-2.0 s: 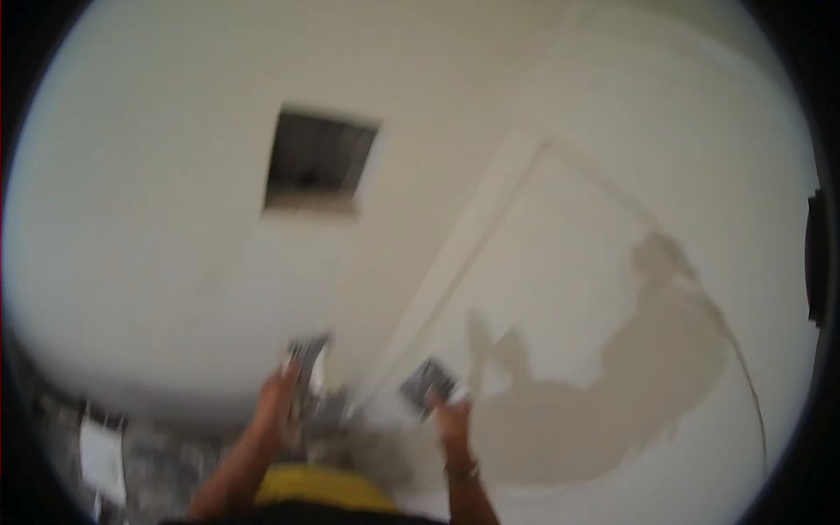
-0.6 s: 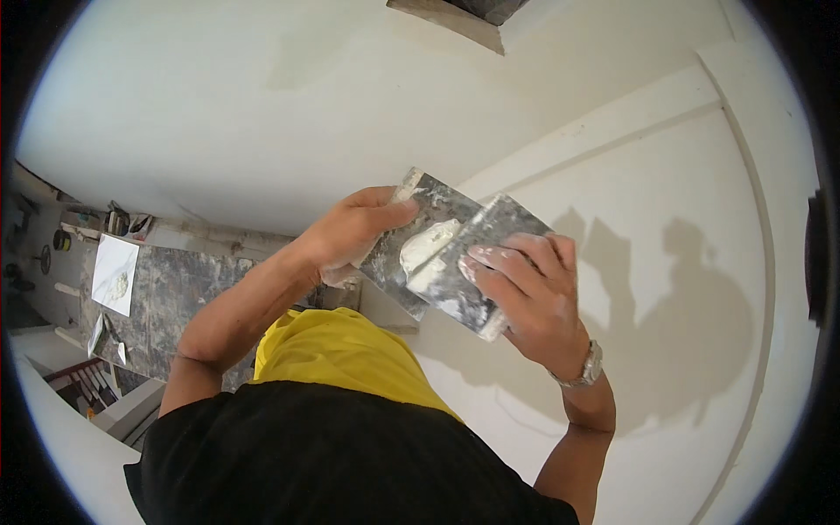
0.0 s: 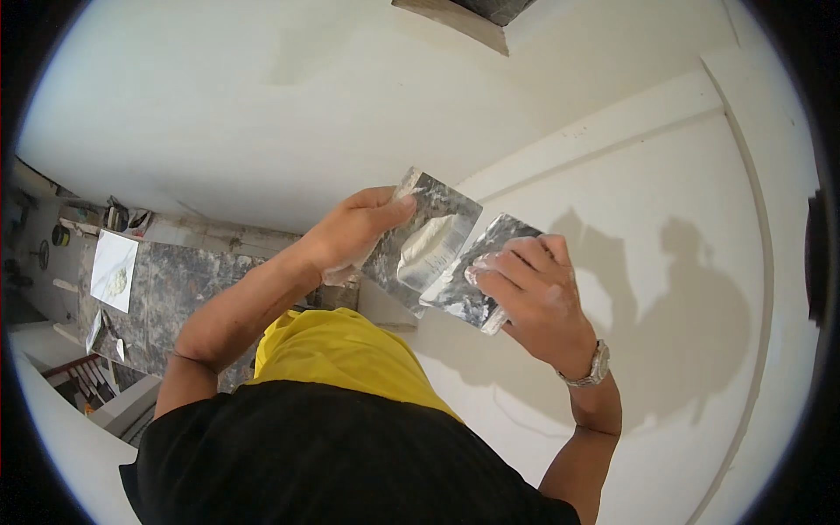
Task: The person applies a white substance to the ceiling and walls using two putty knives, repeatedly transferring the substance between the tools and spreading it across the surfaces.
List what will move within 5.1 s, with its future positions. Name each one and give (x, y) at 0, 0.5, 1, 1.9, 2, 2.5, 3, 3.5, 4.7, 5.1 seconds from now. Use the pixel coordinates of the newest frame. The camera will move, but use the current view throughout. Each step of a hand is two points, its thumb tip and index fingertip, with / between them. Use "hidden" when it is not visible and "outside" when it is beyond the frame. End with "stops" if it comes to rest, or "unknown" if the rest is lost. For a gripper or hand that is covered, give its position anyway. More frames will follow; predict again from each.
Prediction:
wide metal putty knife: (423, 239) (413, 236) (391, 231) (390, 183) (381, 159) (412, 176) (426, 246) (374, 208) (421, 231) (425, 229)
wide metal putty knife: (480, 273) (473, 252) (446, 234) (500, 218) (527, 223) (448, 240) (465, 259) (500, 241) (507, 230) (471, 248)
left hand: (414, 199)/(429, 209) (411, 198)/(423, 213) (384, 188)/(410, 202) (359, 153)/(394, 162) (351, 139)/(383, 140) (353, 199)/(374, 182) (407, 277)/(418, 259) (347, 213)/(362, 206) (389, 211)/(412, 209) (394, 202)/(420, 204)
right hand: (496, 289)/(488, 277) (491, 269)/(483, 262) (464, 266)/(443, 240) (500, 238)/(502, 222) (524, 242)/(531, 221) (474, 246)/(464, 230) (442, 268)/(474, 239) (530, 245)/(514, 225) (481, 255)/(496, 228) (477, 270)/(473, 236)

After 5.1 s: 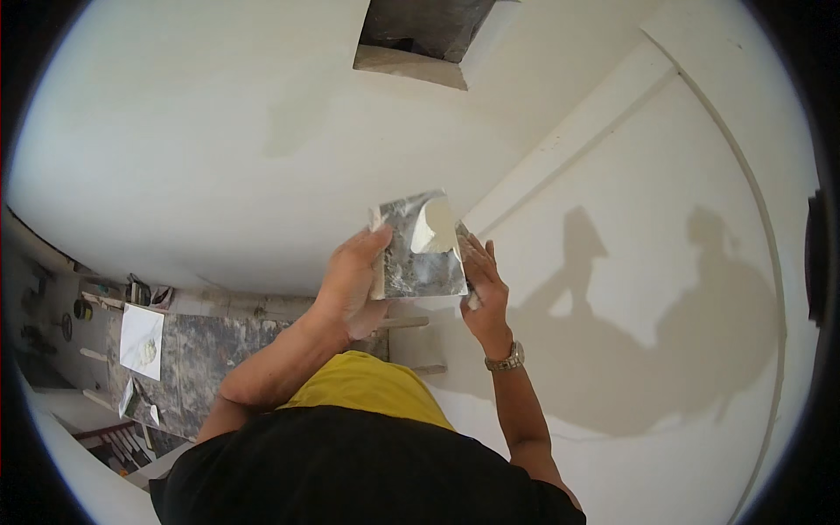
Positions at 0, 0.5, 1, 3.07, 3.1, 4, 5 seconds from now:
wide metal putty knife: (419, 245) (399, 214) (410, 269) (450, 264) (455, 266) (426, 249) (403, 275)
wide metal putty knife: (467, 260) (457, 272) (459, 286) (526, 270) (525, 272) (462, 329) (526, 320)
left hand: (388, 227)/(411, 227) (366, 234)/(388, 227) (389, 297)/(401, 283) (431, 240)/(448, 236) (435, 242)/(451, 239) (406, 232)/(427, 233) (391, 245)/(401, 254)
right hand: (477, 279)/(465, 249) (486, 281)/(470, 263) (475, 257)/(457, 251) (543, 276)/(533, 260) (547, 275)/(534, 260) (470, 327)/(459, 328) (520, 322)/(519, 311)

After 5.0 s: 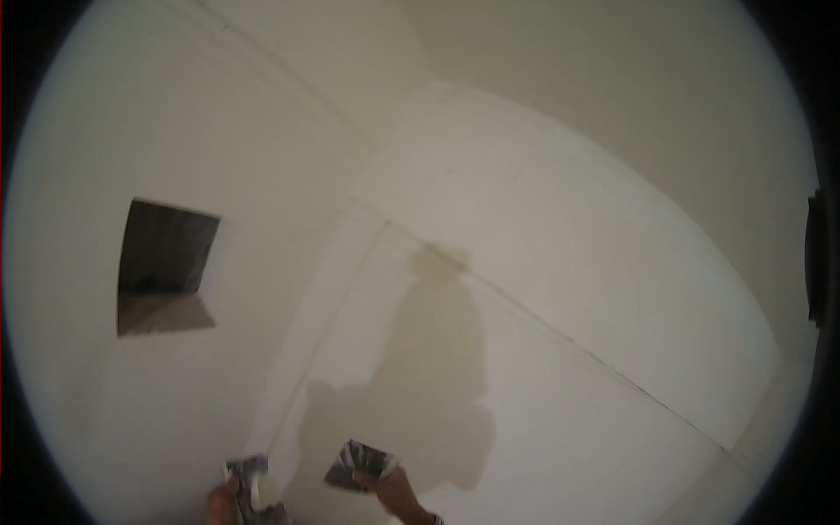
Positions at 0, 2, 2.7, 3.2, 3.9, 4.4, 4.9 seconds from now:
wide metal putty knife: (255, 490) hidden (73, 217) (86, 210) (80, 211) stops
wide metal putty knife: (360, 467) outside (326, 469) (387, 377) (548, 141) (532, 135) (514, 49)
left hand: (230, 473)/(239, 475) (83, 214)/(97, 222) (74, 183)/(81, 200) (87, 180)/(92, 200) (85, 186)/(93, 205) (81, 187)/(91, 205) (85, 193)/(91, 209)
right hand: (358, 471)/(350, 465) outside (341, 474)/(335, 463) (387, 390)/(400, 376) (538, 129)/(542, 132) (523, 126)/(525, 125) (487, 47)/(491, 48)

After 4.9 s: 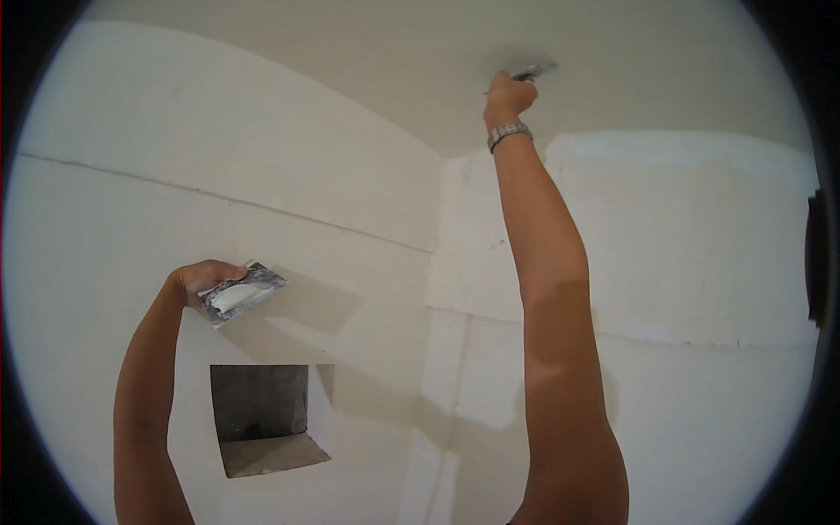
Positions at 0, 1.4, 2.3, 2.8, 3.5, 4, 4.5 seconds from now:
wide metal putty knife: (525, 74) (548, 105) (535, 61) (581, 129) (543, 35) (606, 125) (602, 109)
right hand: (511, 82)/(512, 82) (541, 101)/(539, 102) (512, 66)/(525, 69) (583, 123)/(577, 123) (556, 22)/(550, 23) (610, 114)/(612, 115) (602, 96)/(601, 96)

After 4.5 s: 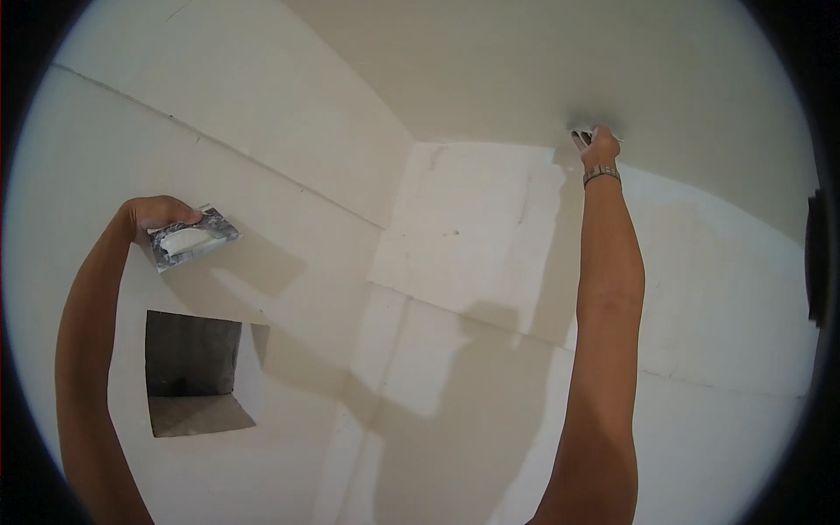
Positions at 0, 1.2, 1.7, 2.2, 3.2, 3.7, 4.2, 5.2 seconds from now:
wide metal putty knife: (192, 239) (226, 362) outside outside outside (193, 519) outside (195, 386)
wide metal putty knife: (591, 136) (568, 410) outside outside outside (495, 524) outside (609, 250)
left hand: (200, 216)/(200, 233) (212, 338)/(225, 347) outside outside outside (177, 504)/(187, 506) (316, 516)/(321, 517) (175, 376)/(177, 375)
right hand: (594, 125)/(594, 125) (563, 436)/(561, 439) outside outside outside (502, 515)/(492, 512) outside (619, 257)/(620, 253)

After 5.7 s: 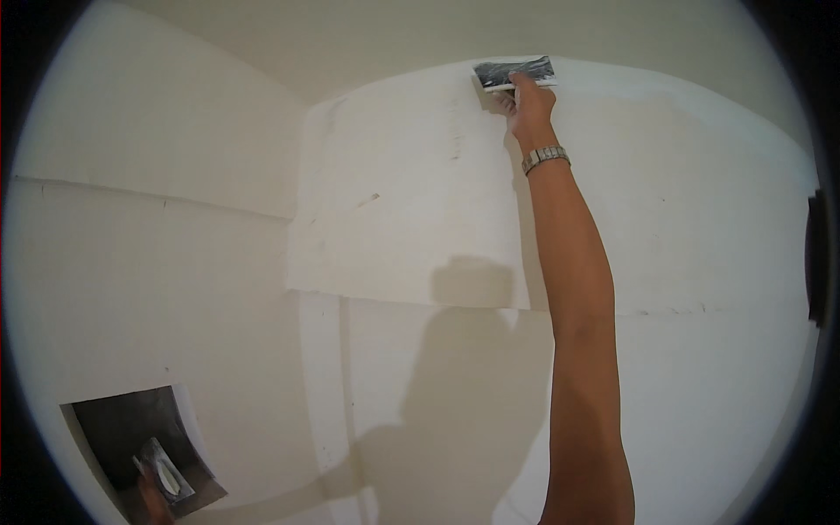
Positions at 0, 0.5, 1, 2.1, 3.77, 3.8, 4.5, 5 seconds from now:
wide metal putty knife: (165, 472) (180, 484) (183, 488) (202, 494) (196, 489) stops
wide metal putty knife: (514, 74) (516, 73) (513, 70) (540, 94) (487, 79) (486, 81) (490, 83) (473, 75)
left hand: (143, 467)/(149, 465) (156, 480)/(158, 478) (160, 483)/(163, 480) (176, 491)/(179, 487) (175, 487)/(176, 481) (174, 487)/(176, 480) (176, 484)/(171, 483) (175, 491)/(173, 490)
right hand: (511, 73)/(514, 74) (512, 71)/(516, 72) (509, 68)/(513, 68) (536, 92)/(534, 92) (491, 78)/(486, 84) (487, 77)/(484, 83) (480, 76)/(478, 79) (457, 75)/(462, 78)

